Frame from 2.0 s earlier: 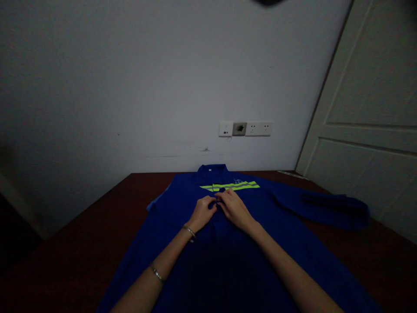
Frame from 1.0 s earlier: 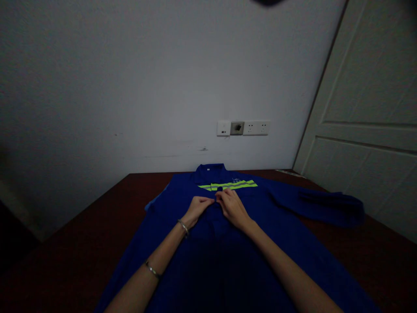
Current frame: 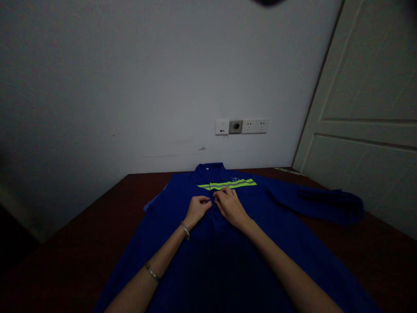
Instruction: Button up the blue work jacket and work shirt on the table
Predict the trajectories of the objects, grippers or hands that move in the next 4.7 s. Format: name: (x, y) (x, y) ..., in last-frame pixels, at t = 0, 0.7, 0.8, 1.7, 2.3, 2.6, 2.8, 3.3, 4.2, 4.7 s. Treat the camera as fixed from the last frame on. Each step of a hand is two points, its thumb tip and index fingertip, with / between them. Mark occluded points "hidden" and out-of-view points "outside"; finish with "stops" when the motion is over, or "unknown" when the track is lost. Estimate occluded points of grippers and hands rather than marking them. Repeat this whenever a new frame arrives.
left hand: (212, 203)/(213, 202) (211, 199)/(213, 198) (212, 200)/(213, 199) (213, 204)/(215, 204) (213, 201)/(214, 202) (215, 202)/(215, 204) (215, 202)/(215, 202) (213, 203)/(214, 202) (111, 163)/(108, 163) unknown
right hand: (217, 201)/(213, 198) (218, 199)/(217, 194) (217, 198)/(217, 193) (218, 205)/(212, 198) (219, 199)/(217, 196) (217, 197)/(220, 193) (217, 197)/(220, 192) (219, 196)/(221, 192) (238, 191)/(237, 190) (230, 196)/(229, 194)

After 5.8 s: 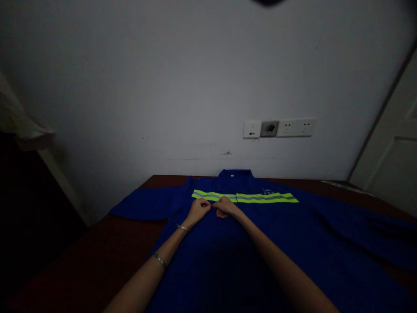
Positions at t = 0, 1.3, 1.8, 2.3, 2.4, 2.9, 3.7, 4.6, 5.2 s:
left hand: (209, 206)/(212, 208) (208, 211)/(210, 209) (210, 209)/(211, 211) (210, 207)/(210, 210) (210, 207)/(210, 209) (206, 201)/(208, 200) (194, 198)/(200, 198) (240, 201)/(238, 208) (239, 202)/(238, 207)
right hand: (214, 208)/(217, 213) (215, 206)/(218, 212) (213, 206)/(215, 211) (213, 204)/(214, 210) (213, 205)/(214, 209) (208, 204)/(210, 206) (234, 187)/(232, 187) (244, 205)/(241, 200) (243, 203)/(241, 198)

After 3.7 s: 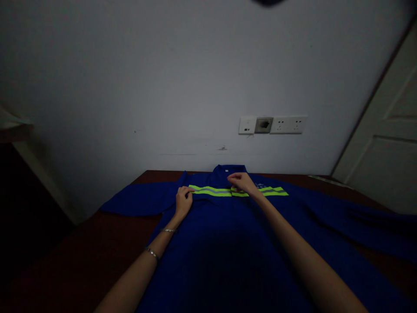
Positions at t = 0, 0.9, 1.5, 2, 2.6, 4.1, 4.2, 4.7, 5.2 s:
left hand: (189, 193)/(196, 192) (234, 195)/(232, 201) (233, 196)/(232, 201) (234, 192)/(233, 196) (234, 199)/(237, 198) (234, 196)/(236, 197) (235, 195)/(237, 196) (236, 196)/(236, 199) (236, 196)/(236, 200)
right hand: (229, 181)/(227, 181) (238, 198)/(235, 194) (237, 197)/(235, 192) (238, 195)/(239, 189) (237, 194)/(240, 190) (240, 194)/(241, 195) stops

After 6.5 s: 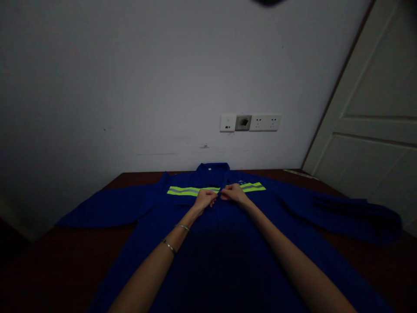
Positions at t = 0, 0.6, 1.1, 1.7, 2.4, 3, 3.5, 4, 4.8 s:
left hand: (216, 196)/(218, 199) (216, 194)/(217, 197) (216, 197)/(217, 201) (214, 191)/(214, 194) (209, 185)/(211, 194) (235, 196)/(232, 205) (236, 201)/(229, 206) (238, 192)/(234, 196) (239, 182)/(238, 192)
right hand: (222, 192)/(223, 195) (223, 191)/(223, 192) (222, 193)/(222, 195) (227, 186)/(227, 190) (249, 199)/(251, 201) (247, 199)/(251, 205) (248, 198)/(251, 201) (246, 198)/(249, 200) (245, 192)/(251, 196)

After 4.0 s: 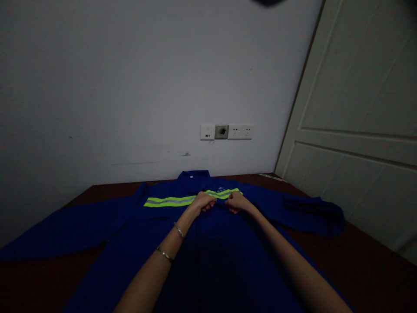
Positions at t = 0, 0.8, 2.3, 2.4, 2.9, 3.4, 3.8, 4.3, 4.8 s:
left hand: (217, 200)/(213, 205) (218, 190)/(217, 200) (226, 204)/(227, 207) (225, 203)/(227, 206) (226, 203)/(227, 205) (227, 203)/(229, 205) (226, 203)/(228, 205) (226, 203)/(227, 205) (210, 189)/(213, 198)

